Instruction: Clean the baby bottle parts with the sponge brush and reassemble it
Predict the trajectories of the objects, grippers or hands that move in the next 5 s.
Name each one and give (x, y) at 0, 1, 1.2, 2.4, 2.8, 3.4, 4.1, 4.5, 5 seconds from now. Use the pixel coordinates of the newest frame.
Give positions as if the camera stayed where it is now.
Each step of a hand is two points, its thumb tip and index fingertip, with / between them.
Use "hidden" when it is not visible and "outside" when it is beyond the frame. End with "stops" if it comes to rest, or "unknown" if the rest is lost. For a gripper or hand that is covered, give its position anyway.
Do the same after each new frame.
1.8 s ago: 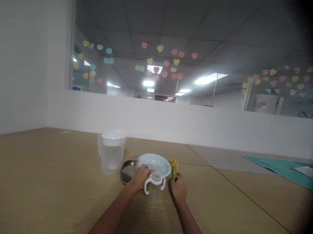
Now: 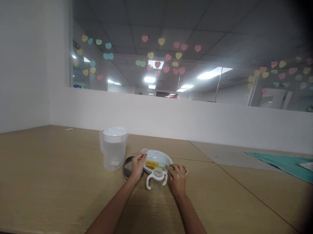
yellow sponge brush with green handle: (164, 167) (164, 167) (167, 165) (170, 164) stops
clear silicone nipple: (144, 153) (144, 153) (131, 149) hidden (133, 150) (133, 151) (134, 151) (134, 151) (134, 153)
left hand: (147, 154)/(148, 154) (146, 154)/(144, 154) (135, 150)/(135, 151) unknown
right hand: (174, 173)/(165, 166) (175, 172)/(166, 165) (177, 171)/(171, 164) (180, 171)/(175, 165) stops

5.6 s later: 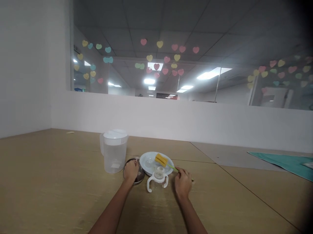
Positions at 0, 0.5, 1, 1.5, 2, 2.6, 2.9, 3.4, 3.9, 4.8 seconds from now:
yellow sponge brush with green handle: (171, 166) (169, 164) (166, 165) (165, 164) (165, 167) (163, 166) (161, 165) (163, 159) (162, 161) (169, 162)
clear dome bottle cap: (151, 161) (151, 161) (151, 161) (149, 162) (149, 162) (149, 162) (148, 161) (148, 158) (147, 159) (131, 161)
left hand: (138, 161)/(138, 165) (141, 160)/(142, 159) (149, 163)/(148, 167) (149, 163)/(148, 168) (148, 163)/(149, 165) (149, 164)/(151, 164) (149, 164)/(150, 164) (147, 161)/(146, 152) (149, 160)/(147, 150) (131, 169)/(135, 159)
right hand: (180, 174)/(175, 167) (178, 171)/(173, 167) (175, 171)/(170, 165) (172, 169)/(168, 165) (175, 171)/(172, 170) (171, 169)/(166, 165) (169, 168)/(164, 164) (173, 165)/(173, 163) (175, 163)/(177, 163) (182, 164)/(185, 168)

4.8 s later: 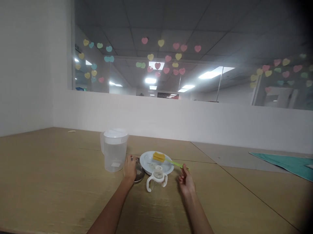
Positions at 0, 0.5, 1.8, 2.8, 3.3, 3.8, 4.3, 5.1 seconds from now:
left hand: (131, 168)/(136, 158) (149, 163)/(152, 164) (150, 165)/(153, 164) (151, 165)/(154, 163) (151, 165)/(152, 166) (150, 162)/(153, 163) (148, 162)/(150, 158) (145, 161)/(149, 159)

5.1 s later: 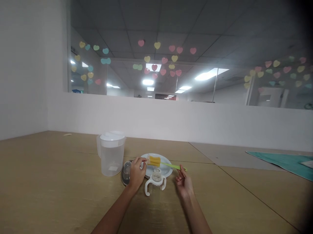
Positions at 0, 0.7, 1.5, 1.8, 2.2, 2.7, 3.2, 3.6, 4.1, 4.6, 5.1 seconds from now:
yellow sponge brush with green handle: (166, 164) (174, 166) (173, 169) (171, 171) (171, 170) (164, 169) (165, 170) (165, 170) (166, 168) (168, 164) (169, 164)
thin straw with white weight ball: (147, 160) (136, 166) (132, 174) (130, 177) stops
left hand: (143, 163)/(147, 161) (133, 169)/(137, 168) (140, 163)/(144, 160) (152, 169)/(154, 171) (151, 169)/(151, 171) (151, 169)/(150, 170) (151, 169)/(149, 170) (150, 168)/(151, 166) (149, 166)/(151, 162) (151, 168)/(153, 166) (153, 169)/(153, 166)
right hand: (180, 166)/(181, 166) (186, 165)/(187, 170) (183, 164)/(182, 167) (185, 165)/(184, 171) (187, 165)/(185, 172) (176, 164)/(176, 169) (178, 164)/(179, 171) (179, 164)/(179, 171) (178, 164)/(179, 169) (181, 165)/(183, 170) (182, 166)/(185, 171)

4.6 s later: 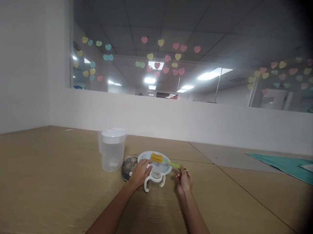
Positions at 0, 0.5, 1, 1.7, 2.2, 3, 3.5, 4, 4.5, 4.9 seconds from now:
white screw collar ring: (149, 166) (148, 166) (148, 165) (144, 165) (142, 158) (139, 155) (132, 161) (135, 165) stops
left hand: (151, 166)/(153, 163) (152, 166)/(153, 163) (153, 164)/(153, 161) (145, 155)/(145, 157) (141, 153)/(140, 153) (140, 157)/(141, 154) (133, 164)/(136, 160) (134, 167)/(138, 160) (134, 166)/(134, 159) (135, 168)/(133, 159)

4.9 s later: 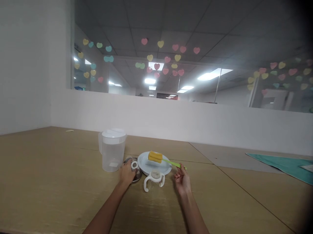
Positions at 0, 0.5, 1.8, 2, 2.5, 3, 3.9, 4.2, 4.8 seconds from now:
yellow sponge brush with green handle: (166, 161) (166, 161) (166, 161) (166, 161) (167, 161) (169, 160) (163, 161) (155, 164) (177, 160)
clear baby bottle with white handles: (155, 181) (155, 181) (155, 181) (155, 181) (155, 181) (158, 181) (135, 165) (141, 167) (134, 163)
left hand: (135, 168)/(133, 160) (136, 167)/(134, 162) (129, 171)/(134, 160) (128, 171)/(134, 160) (139, 161)/(142, 156) (163, 183)/(160, 167) (145, 165)/(144, 156) (147, 168)/(149, 160) (142, 163)/(141, 153)
right hand: (180, 163)/(181, 165) (180, 164)/(181, 165) (180, 164)/(181, 164) (179, 164)/(180, 165) (180, 164)/(181, 164) (180, 164)/(182, 166) (178, 162)/(178, 162) (170, 163)/(169, 163) (187, 167)/(189, 170)

